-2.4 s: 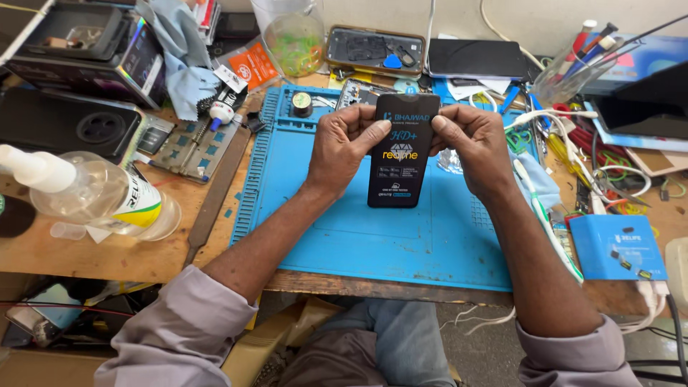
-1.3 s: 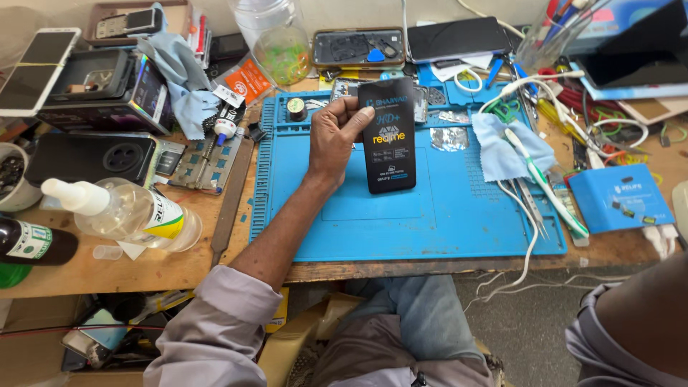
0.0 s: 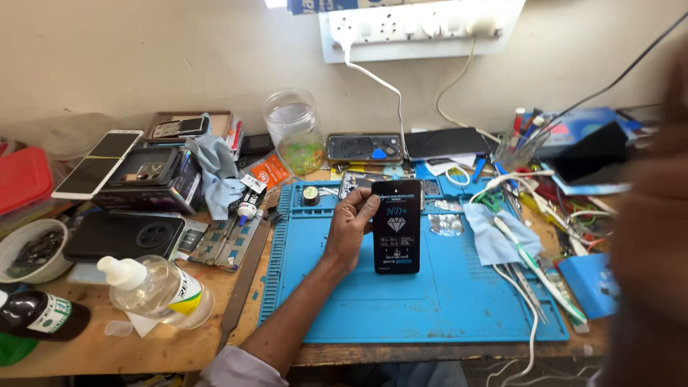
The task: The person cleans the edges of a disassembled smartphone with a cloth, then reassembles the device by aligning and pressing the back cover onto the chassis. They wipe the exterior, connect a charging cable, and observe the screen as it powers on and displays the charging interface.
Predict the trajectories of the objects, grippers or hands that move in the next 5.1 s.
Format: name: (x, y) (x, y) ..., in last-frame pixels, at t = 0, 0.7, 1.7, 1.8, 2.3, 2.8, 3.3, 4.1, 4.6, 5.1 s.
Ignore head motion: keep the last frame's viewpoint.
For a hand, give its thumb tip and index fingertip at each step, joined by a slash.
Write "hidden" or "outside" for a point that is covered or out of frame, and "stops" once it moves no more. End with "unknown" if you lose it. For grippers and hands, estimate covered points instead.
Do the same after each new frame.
black smartphone with printed screen film: (397, 227) (394, 223) (375, 220) stops
left hand: (377, 197)/(384, 201) (364, 190)/(381, 191) (334, 191)/(391, 181) stops

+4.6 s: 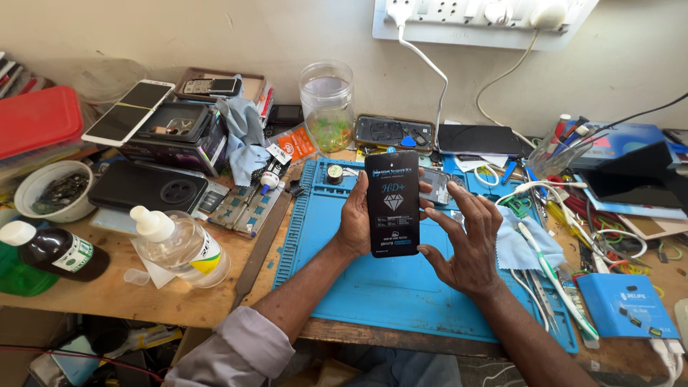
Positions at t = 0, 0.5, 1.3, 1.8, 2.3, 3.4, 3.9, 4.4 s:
right hand: (417, 248)/(429, 209) (428, 239)/(443, 202) (427, 237)/(439, 202) (404, 276)/(405, 238) (392, 302)/(388, 254) (396, 282)/(399, 236) (410, 249)/(422, 207) (395, 284)/(394, 243)

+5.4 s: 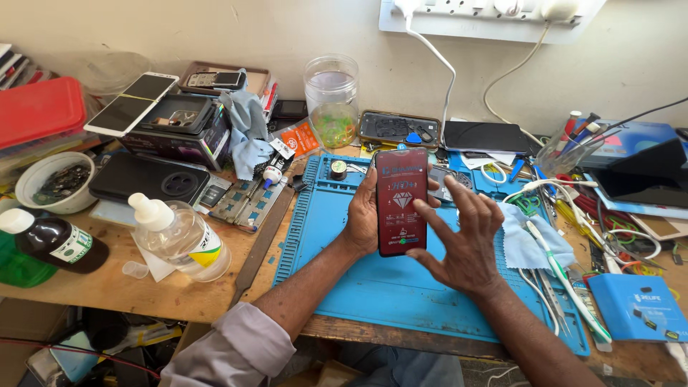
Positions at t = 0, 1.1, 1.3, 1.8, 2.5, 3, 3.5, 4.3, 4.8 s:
black smartphone with printed screen film: (402, 201) (410, 212) (409, 211) (408, 209) (406, 206) (403, 204) (401, 201) (387, 186) (390, 189)
white charging cable: (457, 229) (422, 257) (444, 246) (433, 120) (389, 229) hidden hidden hidden hidden
left hand: (370, 166)/(422, 165) (382, 176)/(431, 176) (381, 178)/(431, 181) (377, 173)/(430, 173) (374, 174)/(420, 172) (369, 168)/(422, 167) (366, 166)/(419, 166) (348, 155)/(403, 150) (351, 155)/(406, 150)
right hand: (405, 252)/(418, 203) (409, 253)/(424, 200) (398, 266)/(407, 212) (405, 259)/(416, 212) (402, 272)/(409, 223) (396, 286)/(399, 236) (405, 275)/(415, 230) (393, 297)/(389, 246) (393, 293)/(393, 245)

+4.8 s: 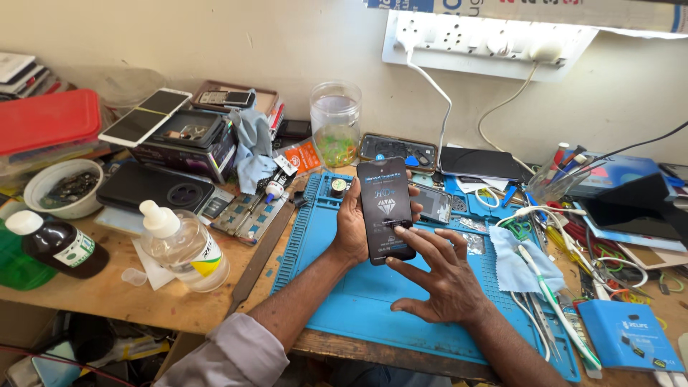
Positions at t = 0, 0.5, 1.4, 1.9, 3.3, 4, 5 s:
black smartphone with printed screen film: (387, 210) (399, 222) (379, 214) (366, 228) outside outside outside
left hand: (352, 175)/(404, 173) (370, 184)/(420, 187) (371, 186)/(399, 191) (347, 199)/(376, 191) outside outside outside
right hand: (387, 312)/(389, 264) (406, 266)/(422, 216) outside/(678, 359) (510, 386)/(532, 382) outside outside outside

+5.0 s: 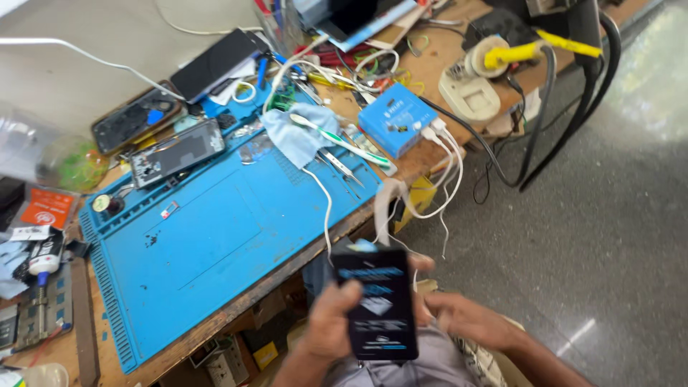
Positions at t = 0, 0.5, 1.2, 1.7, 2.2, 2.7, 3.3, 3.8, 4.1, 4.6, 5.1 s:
black smartphone with printed screen film: (376, 305) (291, 292) (268, 320) (273, 273) (246, 249) (215, 261) (215, 262) (214, 263) (205, 267) (191, 274) (230, 240)
white charging cable: hidden (447, 259) (388, 313) (370, 339) (357, 349) (361, 353) (365, 362) (364, 367) (364, 369) (364, 377) (356, 334)
left hand: (355, 288)/(401, 265) (244, 272)/(295, 234) (233, 305)/(284, 265) (220, 275)/(257, 220) (268, 271)/(267, 256) (217, 272)/(226, 261) (216, 272)/(225, 260) (216, 273)/(221, 263) (211, 278)/(213, 266) (213, 284)/(208, 272) (255, 266)/(254, 252)
right hand: (428, 304)/(410, 301) (612, 297)/(605, 289) (566, 260)/(558, 240) (314, 276)/(305, 263) (313, 235)/(304, 224) (279, 279)/(272, 260) (268, 285)/(261, 265) (263, 289)/(253, 269) (266, 290)/(259, 270) (272, 289)/(261, 276) (306, 270)/(299, 233)

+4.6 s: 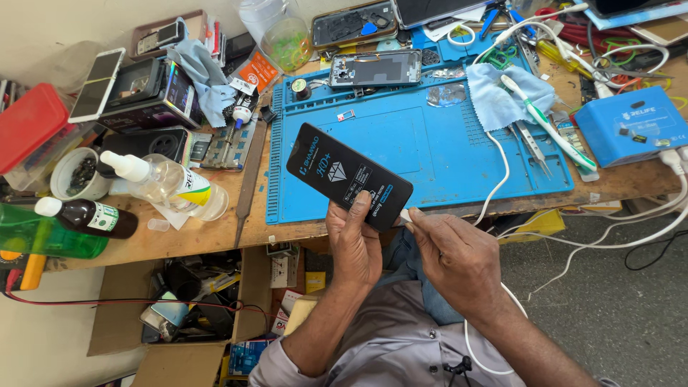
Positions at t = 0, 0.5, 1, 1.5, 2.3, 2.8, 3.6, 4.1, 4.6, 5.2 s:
black smartphone with printed screen film: (348, 177) (390, 167) (478, 189) (502, 183) (497, 184) (493, 192) (490, 183) (484, 145) (480, 152) (479, 152)
white charging cable: (470, 346) (464, 308) (519, 309) (527, 309) (511, 382) (529, 368) (530, 321) (506, 370) (515, 296) (508, 283)
left hand: (363, 195)/(358, 184) (401, 199)/(402, 187) (465, 220)/(468, 181) (470, 220)/(479, 197) (464, 223)/(478, 194) (467, 261)/(466, 189) (466, 243)/(457, 170) (461, 214)/(449, 135) (463, 217)/(445, 137) (463, 213)/(442, 139)
right hand: (412, 226)/(412, 209) (443, 227)/(454, 192) (490, 227)/(488, 209) (509, 222)/(508, 205) (496, 249)/(513, 188) (478, 255)/(507, 192) (482, 246)/(505, 186) (464, 208)/(504, 150) (474, 212)/(506, 153) (470, 211)/(502, 153)

